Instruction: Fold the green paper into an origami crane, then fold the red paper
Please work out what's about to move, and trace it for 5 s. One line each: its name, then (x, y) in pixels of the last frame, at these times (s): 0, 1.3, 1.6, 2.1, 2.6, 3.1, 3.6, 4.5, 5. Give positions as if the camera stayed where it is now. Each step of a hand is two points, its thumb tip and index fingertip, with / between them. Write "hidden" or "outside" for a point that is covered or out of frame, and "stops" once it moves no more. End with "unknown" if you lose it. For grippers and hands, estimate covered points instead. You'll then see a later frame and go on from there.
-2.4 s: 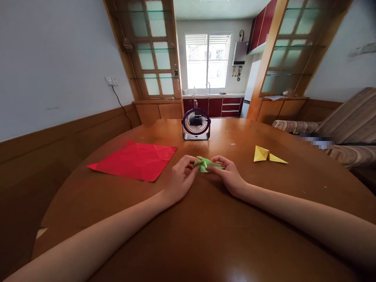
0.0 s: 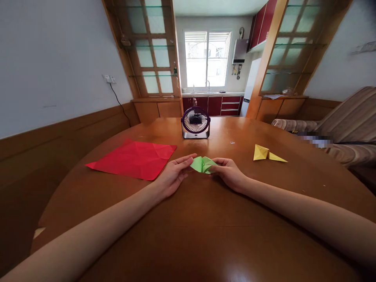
green origami crane: (202, 164) (200, 162) (196, 160) (196, 158) (200, 166) (201, 166) (204, 169) (202, 169) (200, 162)
left hand: (193, 159)/(196, 155) (181, 156)/(185, 152) (177, 155)/(179, 150) (175, 155)/(178, 150) (186, 153)/(189, 151) (184, 157)/(187, 153) (199, 163)/(196, 154) (200, 163)/(202, 168) (187, 155)/(191, 157)
right hand: (208, 168)/(206, 165) (214, 164)/(219, 173) (213, 164)/(218, 172) (216, 158)/(220, 172) (209, 171)/(207, 175) (211, 174)/(209, 177) (207, 175)/(205, 175) (208, 176)/(207, 179) (214, 168)/(209, 170)

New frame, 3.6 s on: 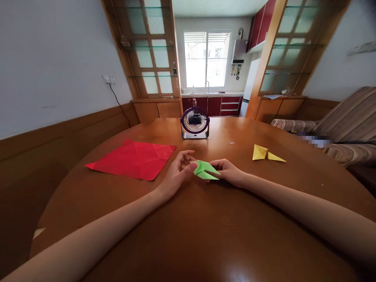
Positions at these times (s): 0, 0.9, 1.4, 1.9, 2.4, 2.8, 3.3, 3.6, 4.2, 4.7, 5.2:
green origami crane: (203, 169) (201, 169) (199, 162) (197, 156) (200, 157) (200, 161) (200, 163) (200, 163) (199, 162) (199, 161) (202, 166)
left hand: (198, 164)/(195, 154) (199, 164)/(201, 168) (186, 155)/(190, 157) (179, 151)/(181, 152) (178, 151)/(179, 153) (179, 152)/(177, 158) (183, 155)/(184, 150) (191, 164)/(194, 159) (198, 162)/(197, 153) (195, 160)/(197, 151) (195, 160)/(198, 154)
right hand: (206, 175)/(204, 175) (207, 176)/(206, 179) (213, 168)/(208, 170) (214, 159)/(209, 153) (218, 154)/(218, 155) (216, 155)/(216, 156) (217, 155)/(212, 158) (218, 153)/(211, 153) (219, 150)/(211, 150) (220, 149)/(211, 151) (212, 162)/(206, 156)

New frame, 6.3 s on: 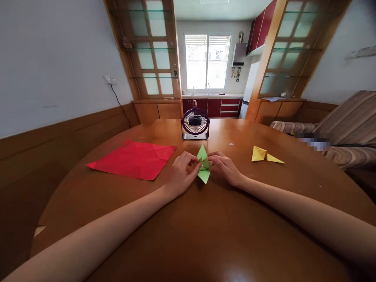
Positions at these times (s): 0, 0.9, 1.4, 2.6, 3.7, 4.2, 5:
right hand: (212, 159)/(204, 165) (204, 167)/(198, 164) (205, 168)/(201, 165) (207, 172)/(200, 165) (204, 170)/(201, 166) stops

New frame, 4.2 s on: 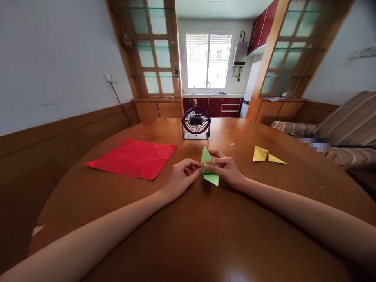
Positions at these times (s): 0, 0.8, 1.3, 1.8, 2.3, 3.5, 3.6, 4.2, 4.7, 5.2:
green origami crane: (209, 167) (209, 167) (209, 168) (209, 167) (207, 168) (206, 166) (206, 163) (201, 164) stops
left hand: (201, 169)/(201, 169) (200, 167)/(200, 169) (202, 168)/(202, 170) (201, 166)/(201, 168) (197, 165)/(199, 168) (200, 162)/(192, 160) (204, 168)/(194, 159) (197, 161)/(188, 151) (202, 167)/(198, 162) (204, 167)/(201, 164)
right hand: (206, 168)/(203, 163) (206, 168)/(204, 168) (206, 167)/(205, 168) (206, 169)/(204, 163) (205, 169)/(205, 166) (212, 159)/(211, 148) (212, 158)/(213, 145) (207, 166)/(207, 157) (205, 169)/(204, 161) (204, 169)/(202, 162)

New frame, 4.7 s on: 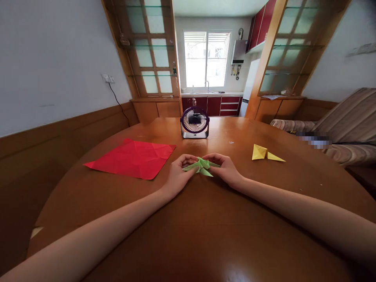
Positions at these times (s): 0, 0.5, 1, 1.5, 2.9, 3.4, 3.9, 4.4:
left hand: (201, 166)/(197, 161) (202, 166)/(199, 164) (203, 166)/(199, 162) (204, 168)/(199, 160) (191, 159)/(193, 158) (194, 159)/(195, 159) (194, 160)/(195, 162) (189, 158)/(193, 158)
right hand: (204, 168)/(203, 161) (203, 169)/(201, 162) (203, 169)/(201, 161) (204, 169)/(201, 161) (209, 163)/(209, 162) (212, 166)/(212, 158) (214, 168)/(214, 159) (216, 163)/(212, 157)

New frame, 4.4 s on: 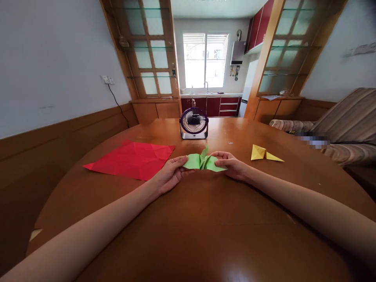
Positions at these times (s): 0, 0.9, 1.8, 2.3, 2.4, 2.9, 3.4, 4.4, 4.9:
green origami crane: (202, 161) (203, 154) (201, 153) (203, 158) (203, 158) (201, 158) (215, 148) (237, 145) (247, 144)
left hand: (188, 158)/(192, 159) (180, 156)/(181, 153) (177, 156)/(179, 153) (185, 161)/(185, 157) (184, 159)/(185, 156) (184, 159)/(185, 157) (186, 160)/(187, 158) (188, 161)/(189, 160) (189, 160)/(189, 160)
right hand: (215, 164)/(211, 157) (223, 156)/(221, 152) (224, 150)/(220, 145) (225, 145)/(224, 142) (220, 147)/(219, 146) (205, 158)/(210, 165) (221, 147)/(226, 155) unknown

